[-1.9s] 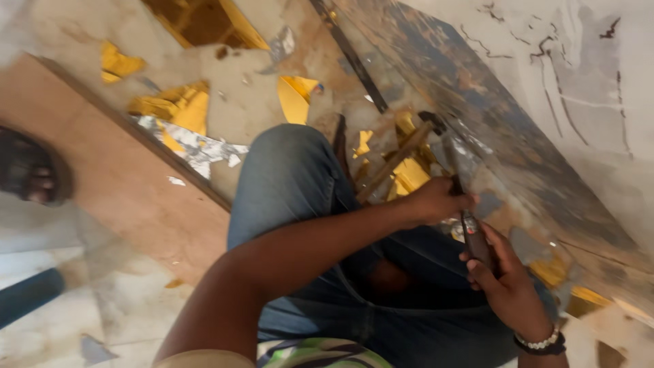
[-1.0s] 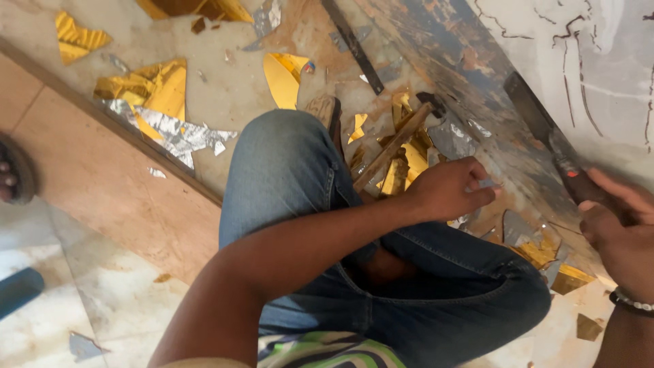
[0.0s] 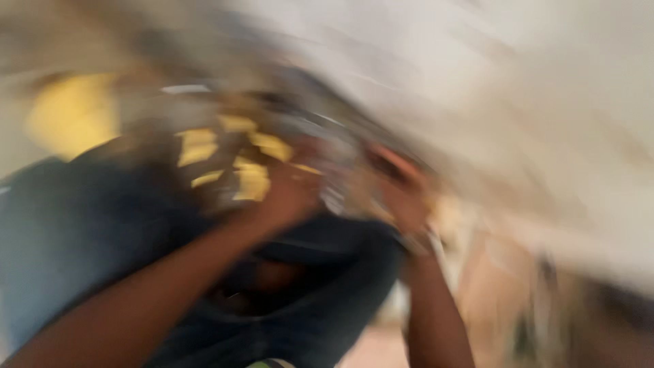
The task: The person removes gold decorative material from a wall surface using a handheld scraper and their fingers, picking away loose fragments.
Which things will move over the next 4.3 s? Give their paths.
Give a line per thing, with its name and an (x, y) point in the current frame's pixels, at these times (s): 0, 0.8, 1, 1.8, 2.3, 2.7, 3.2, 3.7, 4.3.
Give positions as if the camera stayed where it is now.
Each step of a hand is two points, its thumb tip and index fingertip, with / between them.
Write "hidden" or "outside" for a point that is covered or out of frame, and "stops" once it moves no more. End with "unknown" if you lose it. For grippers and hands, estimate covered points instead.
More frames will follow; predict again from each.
dark-handled metal scraper: (366, 151) (548, 166) (563, 161) (567, 166) (559, 145) (571, 157) (585, 159) (582, 160) (542, 152)
left hand: (320, 189)/(322, 169) (360, 153)/(355, 146) (367, 153)/(359, 146) (371, 154)/(361, 144) (377, 153)/(365, 144) (377, 157)/(365, 147) (369, 161)/(358, 150) (371, 162)/(360, 153) (372, 165)/(362, 156)
right hand: (378, 175)/(375, 153) (565, 191)/(575, 185) (577, 174)/(596, 178) (590, 187)/(607, 190) (597, 160)/(610, 161) (593, 169)/(613, 165) (619, 171)/(635, 176) (619, 165)/(631, 171) (575, 162)/(589, 164)

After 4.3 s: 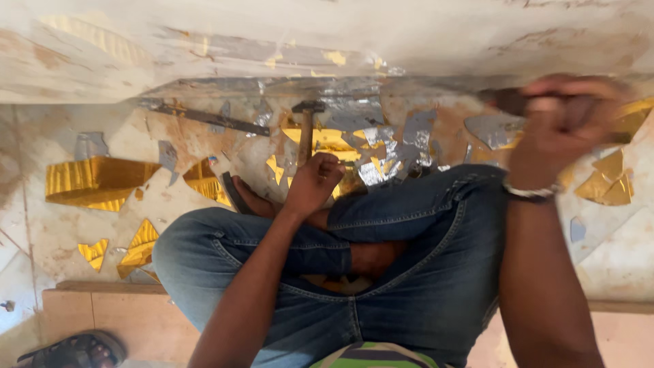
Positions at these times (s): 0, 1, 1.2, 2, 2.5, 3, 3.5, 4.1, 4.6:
dark-handled metal scraper: (501, 99) (423, 105) (414, 107) (381, 105) (375, 110) (393, 93) (395, 100) (388, 100) (388, 103)
left hand: (343, 172)/(336, 165) (348, 175)/(344, 164) (353, 176)/(344, 163) (358, 177)/(349, 162) (373, 106)/(402, 113) (421, 86)/(442, 91) (432, 94)/(439, 79) (414, 89)/(441, 94) (332, 109)/(326, 101)
right hand: (545, 95)/(564, 91) (453, 104)/(468, 101) (438, 114)/(451, 108) (392, 101)/(396, 93) (388, 116)/(407, 107) (399, 101)/(411, 95) (396, 110)/(416, 99) (386, 112)/(404, 96) (405, 98)/(414, 94)

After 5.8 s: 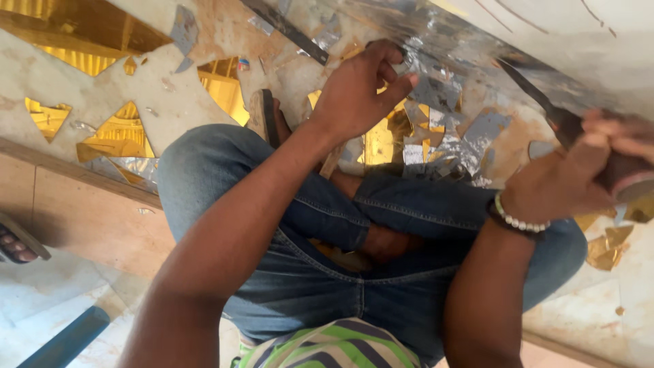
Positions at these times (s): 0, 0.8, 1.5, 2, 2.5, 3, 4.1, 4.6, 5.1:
dark-handled metal scraper: (562, 121) (540, 127) (528, 121) (438, 145) (406, 114) (390, 96) (372, 73) (357, 61) (355, 42)
wooden-handled hammer: (332, 159) (332, 159) (332, 159) (332, 159) (332, 159) (373, 134) (499, 154) stops
left hand: (414, 80)/(395, 57) (417, 91)/(398, 66) (435, 120)/(429, 111) (448, 148)/(449, 150) (384, 137)/(381, 115) (373, 114)/(371, 90) (364, 90)/(353, 62) (355, 72)/(325, 58) (361, 52)/(334, 33)
right hand: (595, 137)/(618, 130) (576, 116)/(598, 118) (565, 121)/(578, 126) (453, 184)/(457, 170) (437, 108)/(428, 113) (337, 149)/(333, 142) (370, 72)/(362, 71) (374, 52)/(358, 57) (381, 48)/(371, 48)

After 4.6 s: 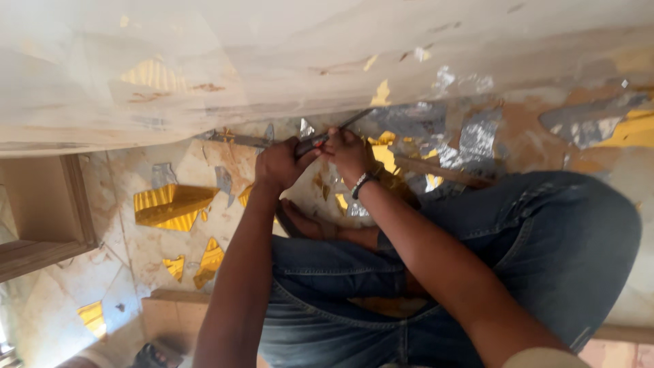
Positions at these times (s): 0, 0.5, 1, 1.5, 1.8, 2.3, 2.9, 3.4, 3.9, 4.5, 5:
dark-handled metal scraper: (323, 141) (312, 131) (345, 125) (376, 122) (317, 132) (316, 126) (325, 131) (391, 124) (336, 134) (318, 133) (302, 128)
left hand: (320, 153)/(298, 153) (313, 140)/(293, 135) (351, 138)/(325, 135) (371, 135)/(347, 127) (319, 146)/(294, 144) (315, 144)/(288, 138) (327, 143)/(302, 140) (386, 140)/(359, 135) (335, 146)/(314, 137) (320, 146)/(297, 140) (299, 144)/(278, 138)
right hand: (333, 127)/(327, 135) (335, 123)/(331, 125) (363, 122)/(363, 119) (381, 120)/(385, 113) (334, 121)/(328, 129) (332, 117)/(327, 122) (332, 138)/(337, 124) (403, 118)/(402, 112) (346, 124)/(340, 125) (327, 128)/(330, 121) (324, 120)/(317, 122)

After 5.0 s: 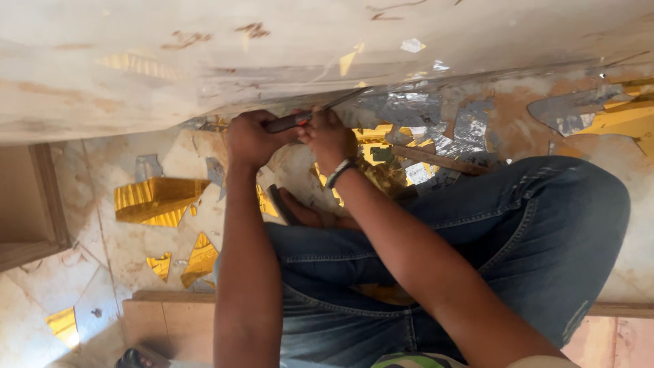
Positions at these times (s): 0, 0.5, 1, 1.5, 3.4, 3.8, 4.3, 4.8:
dark-handled metal scraper: (300, 119) (311, 120) (401, 116) (347, 119) (257, 141) (408, 102) (258, 139) (279, 124)
left hand: (300, 133)/(278, 128) (317, 132)/(286, 125) (403, 130)/(371, 123) (349, 133)/(321, 125) (261, 158)/(243, 150) (401, 123)/(383, 105) (265, 157)/(246, 152) (274, 144)/(252, 135)
right hand: (322, 112)/(314, 115) (320, 114)/(322, 111) (416, 107)/(406, 110) (359, 112)/(348, 115) (263, 141)/(262, 131) (421, 100)/(415, 99) (275, 126)/(270, 123) (294, 109)/(285, 112)

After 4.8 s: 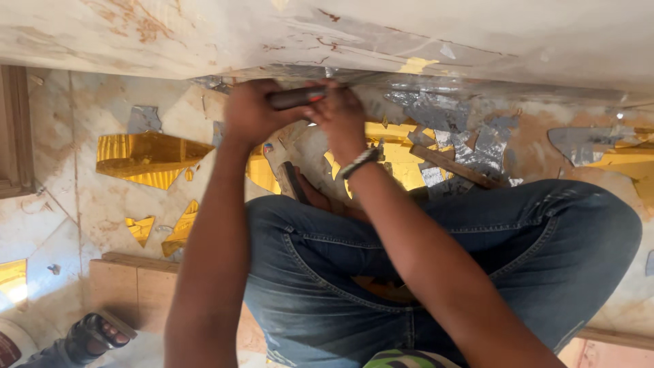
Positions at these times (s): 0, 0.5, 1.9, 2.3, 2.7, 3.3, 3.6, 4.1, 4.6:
dark-handled metal scraper: (315, 95) (359, 92) (416, 97) (281, 98) (290, 88) (407, 94) (299, 93) (442, 93) (327, 91)
left hand: (308, 115)/(283, 101) (344, 108)/(316, 93) (392, 118)/(370, 98) (277, 116)/(254, 106) (279, 112)/(256, 100) (382, 114)/(358, 97) (295, 116)/(267, 108) (420, 115)/(403, 99) (319, 110)/(291, 100)
right hand: (334, 83)/(322, 84) (360, 93)/(361, 78) (429, 92)/(415, 92) (299, 84)/(291, 85) (305, 81)/(297, 82) (424, 83)/(413, 90) (317, 87)/(312, 85) (455, 88)/(445, 94) (347, 79)/(337, 82)

